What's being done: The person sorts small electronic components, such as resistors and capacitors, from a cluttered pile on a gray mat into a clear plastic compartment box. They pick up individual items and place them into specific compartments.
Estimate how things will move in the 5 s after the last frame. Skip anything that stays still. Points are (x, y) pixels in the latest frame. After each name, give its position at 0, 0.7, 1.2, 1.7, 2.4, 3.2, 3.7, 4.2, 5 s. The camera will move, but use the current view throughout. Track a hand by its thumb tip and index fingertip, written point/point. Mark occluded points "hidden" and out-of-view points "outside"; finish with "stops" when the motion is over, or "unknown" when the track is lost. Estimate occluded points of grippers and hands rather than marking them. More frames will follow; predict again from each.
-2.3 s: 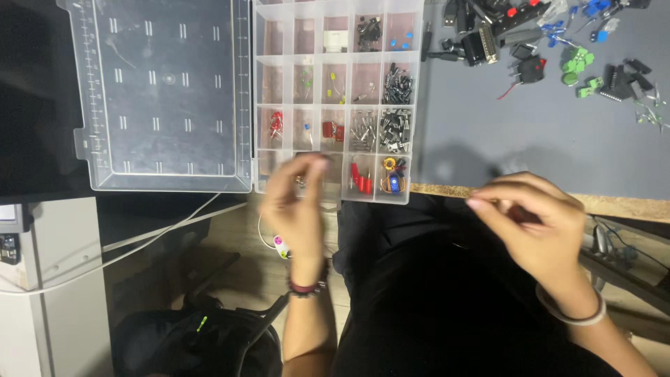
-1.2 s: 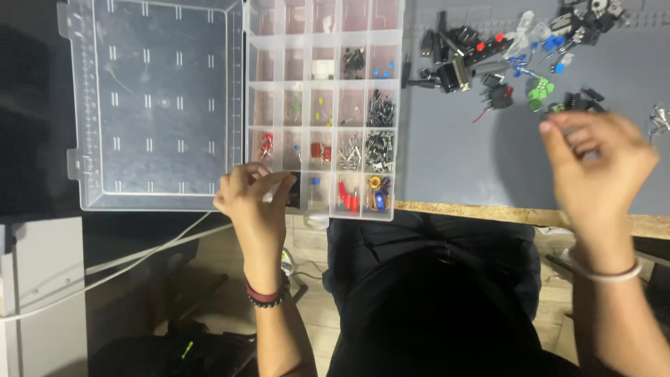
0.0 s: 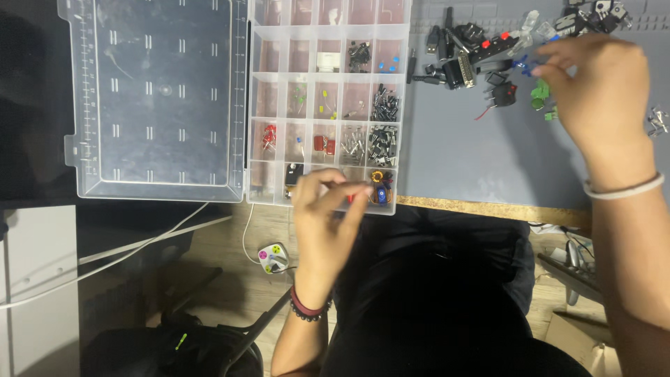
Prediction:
small blue LED with wire leads: (534, 66) (484, 184) (479, 194) (477, 194) (482, 191) (492, 186) (486, 194) (482, 199) (479, 201)
left hand: (368, 191)/(365, 185) (467, 191)/(476, 179) (465, 202)/(473, 186) (463, 196)/(467, 186) (468, 196)/(473, 186) (487, 195)/(490, 170) (481, 194)/(482, 184) (468, 196)/(474, 192) (468, 194)/(466, 194)
right hand: (544, 68)/(538, 54) (489, 190)/(500, 185) (485, 194)/(484, 192) (487, 204)/(501, 188) (481, 209)/(499, 183) (488, 187)/(480, 190) (470, 204)/(476, 192) (490, 200)/(482, 197) (485, 203)/(480, 200)

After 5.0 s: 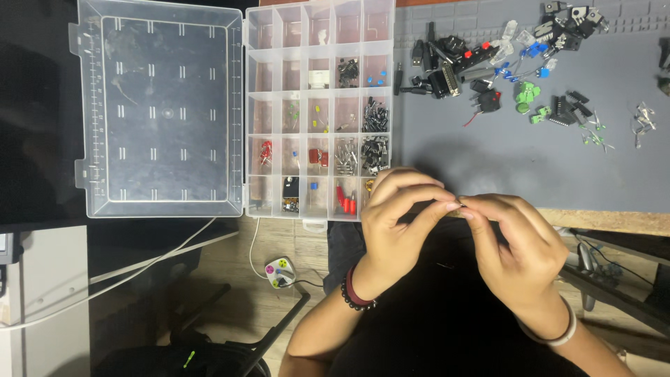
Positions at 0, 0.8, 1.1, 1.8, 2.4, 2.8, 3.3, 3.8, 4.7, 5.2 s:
small blue LED with wire leads: (461, 203) (443, 206) (440, 204) (346, 170) (293, 152) (295, 155) (296, 160) (298, 165) stops
small blue LED with wire leads: hidden hidden hidden hidden hidden hidden (508, 66) (581, 76) (481, 170) (478, 177)
left hand: (453, 198)/(451, 198) (431, 209)/(439, 207) (434, 203)/(434, 199) (322, 178)/(322, 173) (290, 155)/(288, 152) (314, 167)/(304, 158) (318, 180)/(313, 170) (368, 176)/(364, 166) (474, 177)/(476, 165) (467, 183)/(472, 175)
right hand: (471, 206)/(466, 203) (458, 202)/(453, 201) (448, 206)/(448, 200) (445, 196)/(446, 189) (514, 149)/(508, 149) (527, 73)/(522, 66) (511, 69)/(510, 62) (580, 78)/(577, 82) (485, 168)/(489, 163) (489, 175)/(487, 175)

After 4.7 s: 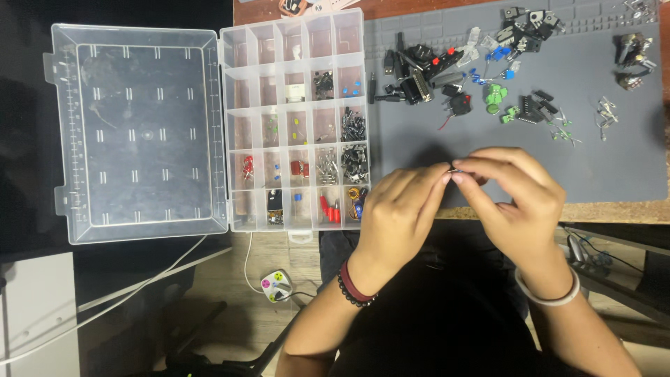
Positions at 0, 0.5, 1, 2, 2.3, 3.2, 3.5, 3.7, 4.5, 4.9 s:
small blue LED with wire leads: (451, 172) (449, 179) (450, 187) (452, 194) (453, 195) (459, 202) (441, 199) (445, 203) (467, 196) (450, 195)
left hand: (445, 179)/(445, 167) (438, 186)/(443, 177) (437, 194)/(443, 187) (442, 193)/(441, 189) (440, 184)/(439, 186) (426, 194)/(426, 187) (431, 198)/(430, 196) (434, 205)/(437, 200) (445, 207)/(443, 203) (439, 200)/(447, 184)
right hand: (456, 169)/(459, 165) (460, 176)/(458, 176) (457, 185)/(456, 187) (449, 197)/(453, 191) (447, 196)/(454, 190) (448, 203)/(457, 197) (445, 202)/(450, 194) (450, 207)/(451, 199) (453, 201)/(453, 202) (445, 197)/(445, 193)

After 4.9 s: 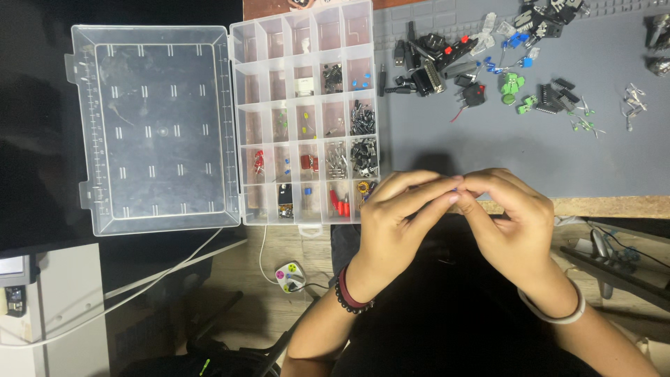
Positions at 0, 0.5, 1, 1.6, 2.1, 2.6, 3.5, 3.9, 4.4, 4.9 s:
small blue LED with wire leads: (460, 190) (447, 193) (442, 197) (438, 205) (427, 205) (413, 206) hidden hidden hidden hidden
left hand: (448, 195)/(457, 178) (444, 196)/(446, 190) (439, 198)/(438, 197) (439, 207)/(444, 203) (429, 205)/(434, 202) (417, 207)/(423, 202) (278, 171)/(272, 175) (274, 152)/(268, 152) (476, 70)/(472, 68) (455, 59)/(463, 62)
right hand: (455, 191)/(456, 187) (463, 186)/(460, 188) (454, 202)/(449, 188) (457, 217)/(450, 199) (441, 206)/(443, 206) (431, 207)/(433, 200) (511, 195)/(518, 195) (527, 209)/(531, 211) (527, 233)/(532, 234) (545, 233)/(549, 236)

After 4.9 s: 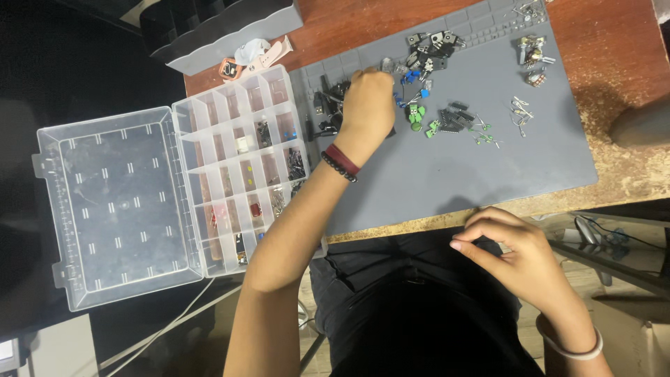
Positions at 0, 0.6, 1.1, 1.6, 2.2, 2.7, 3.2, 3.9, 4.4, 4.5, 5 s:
small blue LED with wire leads: hidden (365, 196) (348, 211) (352, 214) (358, 213) (339, 211) (354, 210) (351, 207) (346, 209) (343, 209) (350, 209)
left hand: (371, 98)/(379, 99) (369, 201)/(368, 198) (343, 218)/(341, 206) (336, 216)/(344, 212) (343, 219)/(343, 212) (331, 217)/(331, 208) (344, 218)/(334, 197) (338, 211)/(339, 205) (334, 209)/(339, 207) (332, 207)/(337, 206) (339, 213)/(340, 206)
right hand: (455, 246)/(460, 248) (407, 226)/(409, 201) (361, 204)/(364, 206) (355, 214)/(357, 213) (360, 209)/(367, 211) (353, 212)/(354, 192) (351, 207)/(350, 207) (350, 209)/(353, 209) (346, 210)/(348, 212) (343, 214)/(345, 214) (357, 208)/(356, 210)

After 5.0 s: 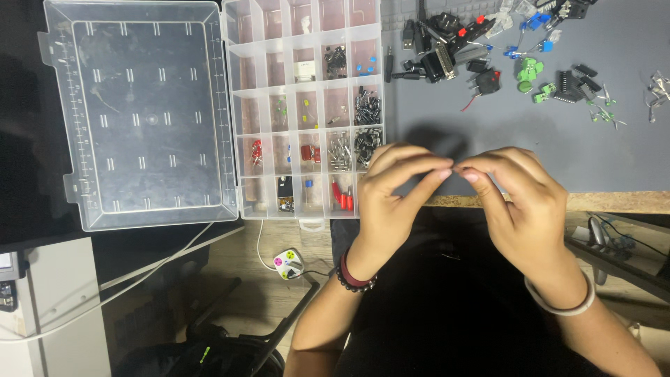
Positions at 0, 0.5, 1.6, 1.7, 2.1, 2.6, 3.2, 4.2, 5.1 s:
small blue LED with wire leads: (452, 169) (456, 177) (459, 179) (459, 178) (459, 175) (460, 173) (444, 179) (275, 146) hidden
left hand: (445, 171)/(449, 163) (448, 176)/(452, 176) (450, 180)/(455, 175) (447, 178)/(451, 173) (450, 175)/(450, 171) (450, 177)/(453, 169) (434, 177)/(436, 175) (269, 155)/(273, 153) (302, 167)/(310, 164)
right hand: (469, 169)/(462, 171) (466, 176)/(459, 180) (471, 175)/(467, 179) (471, 174)/(467, 178) (470, 168)/(475, 172) (462, 172)/(466, 170) (448, 181)/(451, 179) (461, 179)/(459, 173) (520, 54)/(520, 38)

